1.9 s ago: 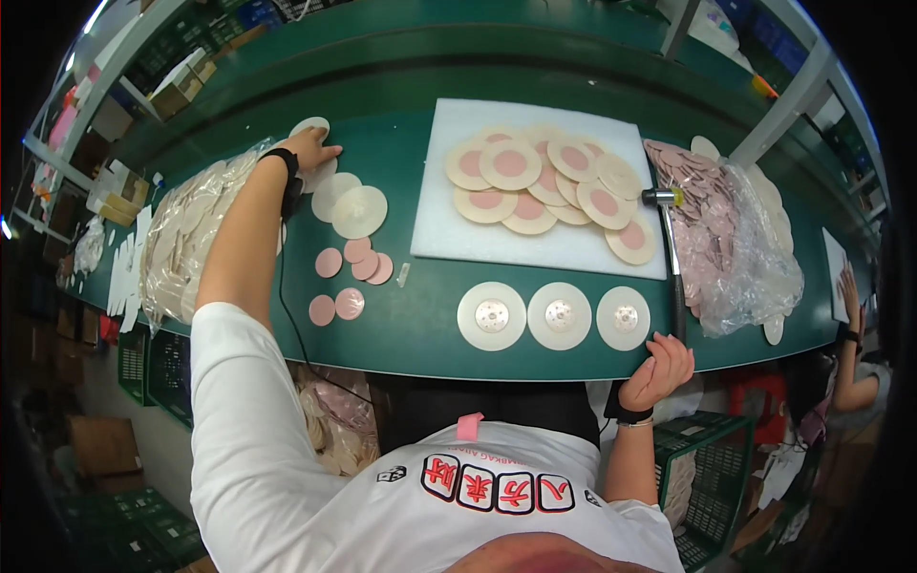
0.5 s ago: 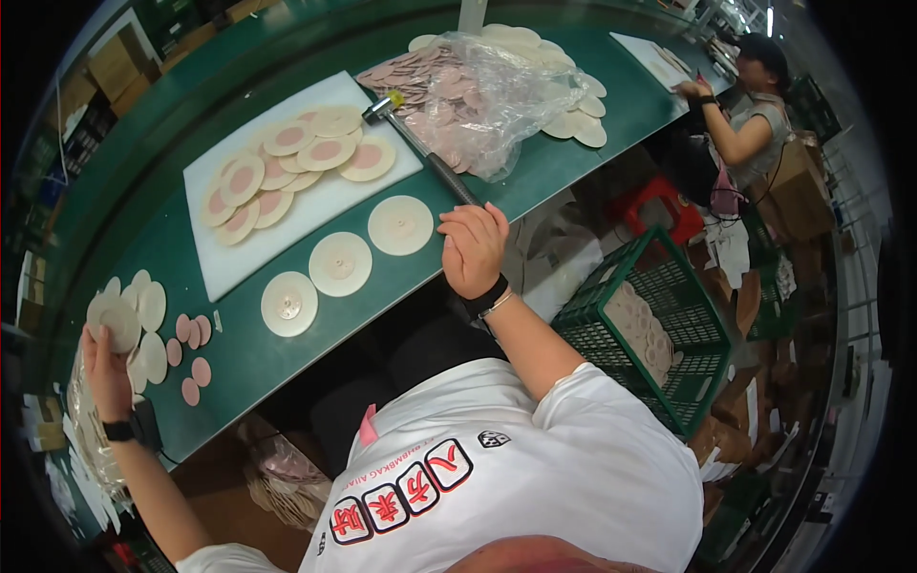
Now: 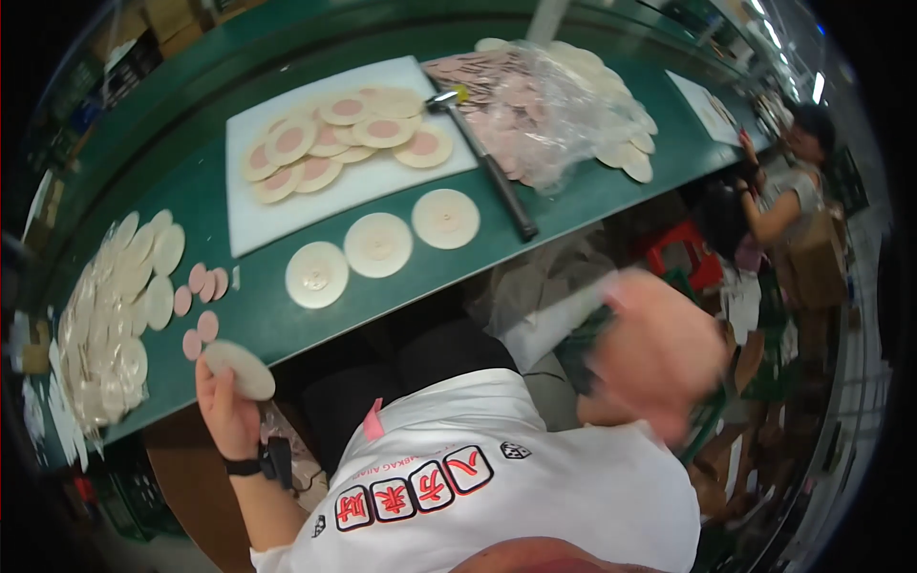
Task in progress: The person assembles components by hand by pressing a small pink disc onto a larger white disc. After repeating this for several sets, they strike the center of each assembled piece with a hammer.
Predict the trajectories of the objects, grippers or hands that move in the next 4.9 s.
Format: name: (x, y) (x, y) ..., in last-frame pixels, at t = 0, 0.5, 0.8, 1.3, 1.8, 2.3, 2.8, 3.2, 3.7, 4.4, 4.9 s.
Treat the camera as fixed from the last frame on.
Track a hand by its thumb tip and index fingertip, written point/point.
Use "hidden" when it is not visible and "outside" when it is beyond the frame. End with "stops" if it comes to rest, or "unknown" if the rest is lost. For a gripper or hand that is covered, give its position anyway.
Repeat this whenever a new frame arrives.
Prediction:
large white disc: (239, 370) (240, 334) (246, 322) (252, 324) (241, 347) (193, 352) (177, 355) (180, 358) (186, 357) (190, 374) (206, 372)
left hand: (227, 371)/(215, 340) (225, 341)/(218, 319) (231, 328)/(224, 305) (244, 339)/(228, 309) (233, 356)/(219, 331) (185, 363)/(176, 345) (169, 365)/(164, 346) (173, 366)/(166, 349) (179, 366)/(170, 350) (186, 388)/(178, 373) (202, 385)/(191, 369)
right hand: (634, 426)/(624, 394) outside outside/(606, 556) outside/(595, 545) (576, 553)/(610, 526) (619, 499)/(628, 452) (466, 230)/(457, 247) (422, 249)/(412, 246) (372, 281)/(378, 251) (221, 305)/(217, 284) (220, 319)/(201, 302)

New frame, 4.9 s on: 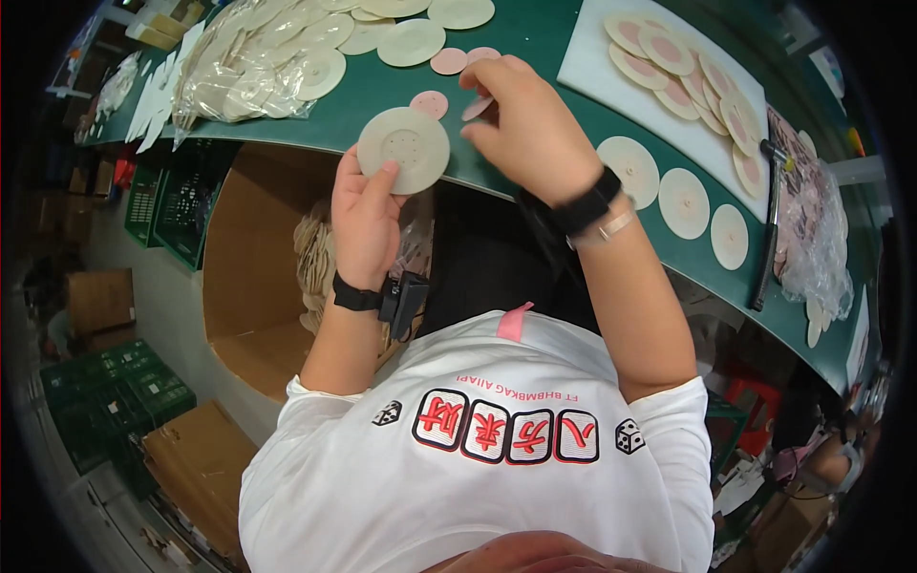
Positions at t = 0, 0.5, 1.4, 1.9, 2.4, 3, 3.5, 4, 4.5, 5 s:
large white disc: (403, 150) (515, 181) (551, 241) (551, 247) (542, 235) (549, 229) (561, 246) (561, 237) (558, 240) (547, 239)
small pink disc: (477, 107) (533, 209) (573, 252) (567, 257) (553, 246) (556, 244) (569, 258) (569, 249) (567, 251) (556, 248)
left hand: (389, 160)/(383, 134) (505, 204)/(499, 159) (534, 246)/(551, 230) (532, 250)/(552, 236) (529, 244)/(545, 225) (535, 234)/(541, 212) (540, 249)/(557, 232) (547, 236)/(557, 225) (545, 241)/(547, 227) (532, 232)/(533, 213)
right hand: (477, 116)/(471, 83) (545, 206)/(553, 189) (564, 251)/(592, 253) (556, 252)/(585, 255) (548, 252)/(566, 227) (557, 244)/(565, 223) (574, 254)/(580, 232) (570, 247)/(578, 236) (573, 253)/(575, 237) (563, 246)/(567, 236)

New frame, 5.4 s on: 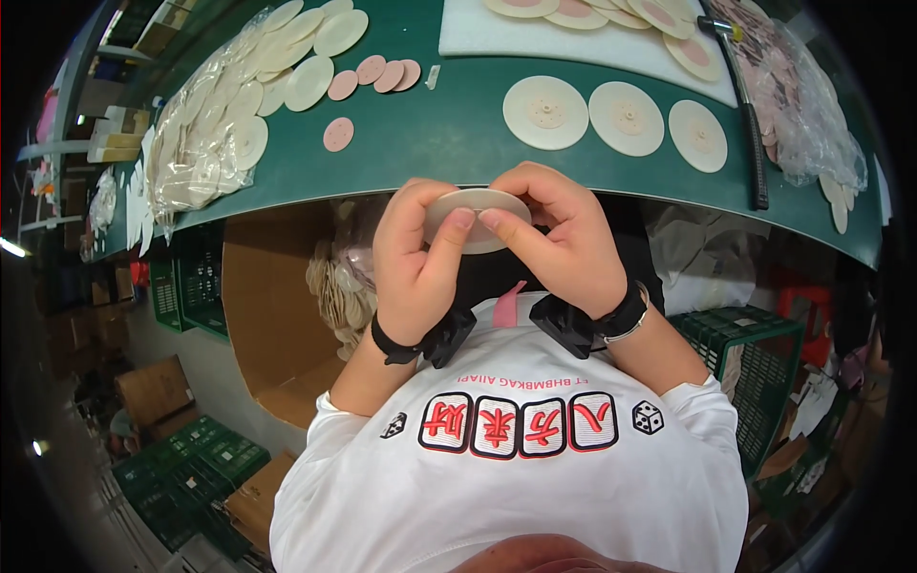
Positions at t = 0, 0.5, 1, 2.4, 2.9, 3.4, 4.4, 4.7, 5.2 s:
large white disc: (477, 218) (468, 209) (476, 182) (459, 145) (443, 140) (438, 136) (416, 126) stops
small pink disc: (477, 225) (470, 214) (479, 183) (461, 144) (446, 139) (440, 135) (420, 123) stops
large white disc: (308, 83) (308, 83) (308, 83) (308, 83) (304, 85) (299, 70) (276, 219) (311, 206) (385, 190)
small pink disc: (338, 133) (338, 133) (338, 133) (338, 133) (338, 133) (338, 133) (338, 136) (337, 186) (405, 202)
left hand: (464, 215)/(457, 202) (454, 197)/(455, 181) (405, 199)/(416, 178) (315, 187)/(309, 171) (305, 108)/(283, 91) (294, 91)/(285, 76) (280, 223)/(257, 205) (312, 211)/(302, 193) (396, 209)/(375, 173)
right hand: (490, 223)/(489, 210) (484, 203)/(483, 186) (506, 172)/(499, 158) (495, 147)/(491, 135) (482, 159)/(481, 128) (469, 170)/(483, 117) (344, 137)/(346, 113) (351, 184)/(344, 148) (426, 194)/(427, 176)

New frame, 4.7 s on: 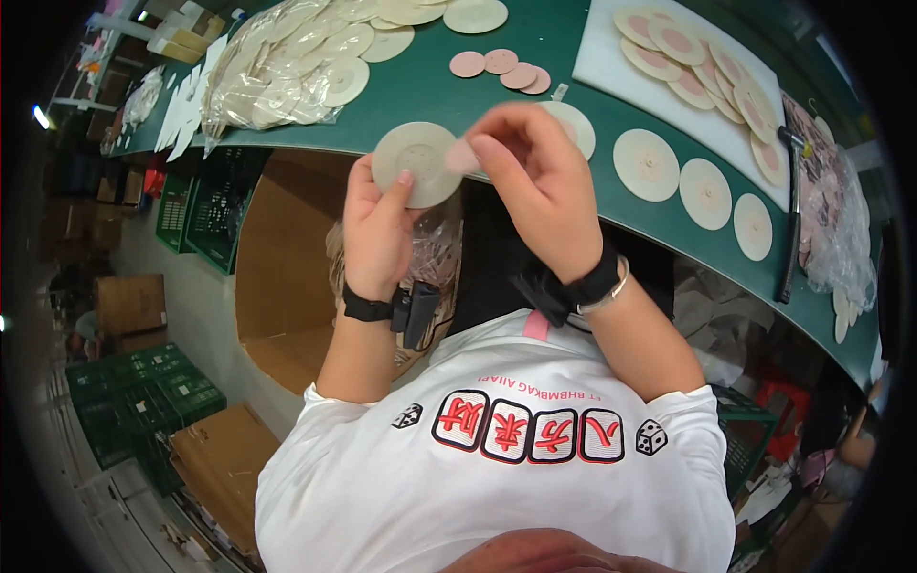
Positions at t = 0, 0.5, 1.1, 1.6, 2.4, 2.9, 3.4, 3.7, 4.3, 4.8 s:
large white disc: (417, 165) (520, 179) (532, 205) (545, 227) (550, 244) (552, 244) (559, 245) (562, 248) (553, 249) (542, 237)
small pink disc: (461, 156) (521, 198) (533, 211) (541, 238) hidden hidden hidden hidden hidden (538, 247)
left hand: (402, 171)/(394, 149) (505, 200)/(494, 158) (513, 216)/(516, 193) (526, 235)/(532, 215) (528, 250)/(533, 232) (529, 252)/(533, 235) (537, 260)/(545, 237) (537, 265)/(546, 243) (535, 257)/(543, 239) (530, 236)/(528, 217)
right hand: (473, 160)/(479, 123) (539, 197)/(552, 182) (555, 219)/(564, 203) (557, 237)/(576, 229) (560, 248)/(580, 242) (568, 254)/(581, 249) (572, 250)/(587, 239) (577, 248)/(589, 237) (575, 241)/(596, 229) (552, 249)/(554, 224)

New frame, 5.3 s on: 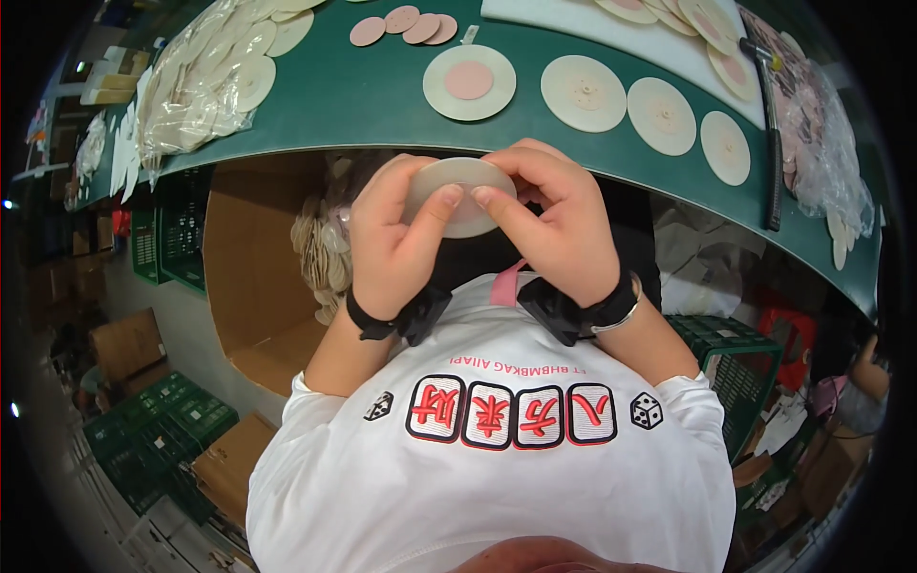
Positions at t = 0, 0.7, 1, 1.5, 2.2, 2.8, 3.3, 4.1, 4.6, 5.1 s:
large white disc: (461, 196) (476, 197) (497, 186) (490, 198) (479, 253) (502, 247) (637, 146) (654, 146) (600, 197) (359, 80)
small pink disc: (463, 203) (474, 204) (492, 196) (486, 206) (474, 259) (503, 249) (636, 147) (653, 146) (598, 200) hidden
left hand: (452, 192)/(446, 177) (461, 193)/(466, 174) (473, 185)/(477, 168) (462, 198)/(462, 184) (467, 248)/(466, 234) (482, 241)/(483, 217) (350, 63)/(355, 43) (380, 70)/(394, 42) (577, 196)/(590, 161) (345, 100)/(351, 78)
right hand: (491, 191)/(485, 169) (487, 196)/(484, 181) (492, 187)/(496, 171) (503, 197)/(504, 185) (481, 240)/(480, 230) (506, 239)/(502, 225) (664, 143)/(660, 126) (677, 138)/(674, 123) (609, 190)/(607, 171) (731, 200)/(736, 177)

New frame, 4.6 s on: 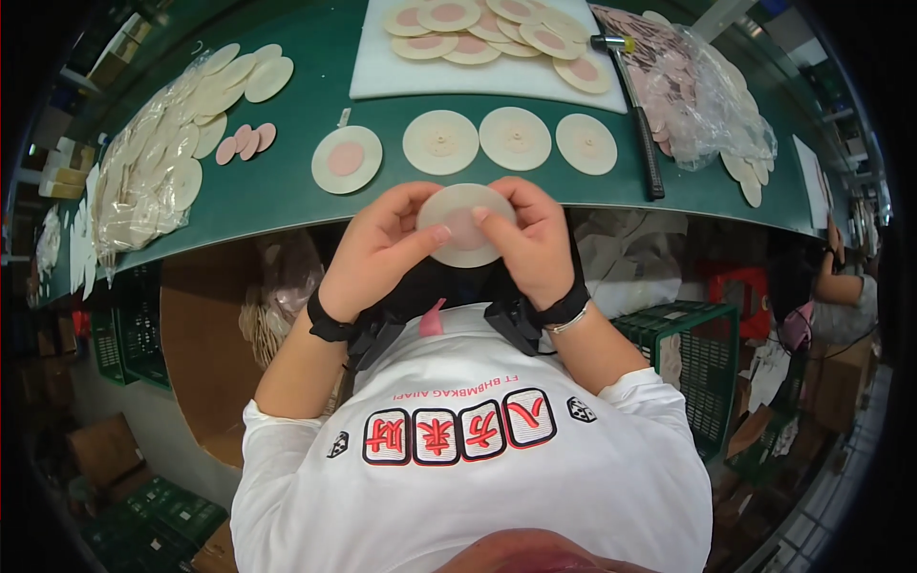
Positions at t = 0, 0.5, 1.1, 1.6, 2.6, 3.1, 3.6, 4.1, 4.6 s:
large white disc: (347, 159) (347, 159) (347, 159) (337, 140) (369, 164) stops
large white disc: (466, 225) (262, 174) (279, 173) stops
hammer with black handle: (636, 110) (636, 110) (641, 110) (662, 113) (642, 192) (631, 188) (623, 188) (613, 189) (663, 188)
left hand: (444, 230)/(450, 198) (254, 193)/(256, 174) (342, 192)/(337, 156) (316, 138)/(311, 123) (582, 208)/(581, 154) (577, 213)/(578, 157) (578, 210)/(575, 161) stops
right hand: (474, 216)/(470, 201) (599, 185)/(600, 164) (644, 160)/(662, 137) (660, 169)/(651, 166) (641, 248)/(644, 246) (636, 244)/(644, 243) (631, 241)/(640, 241) (622, 242)/(632, 240) (651, 247)/(658, 241)

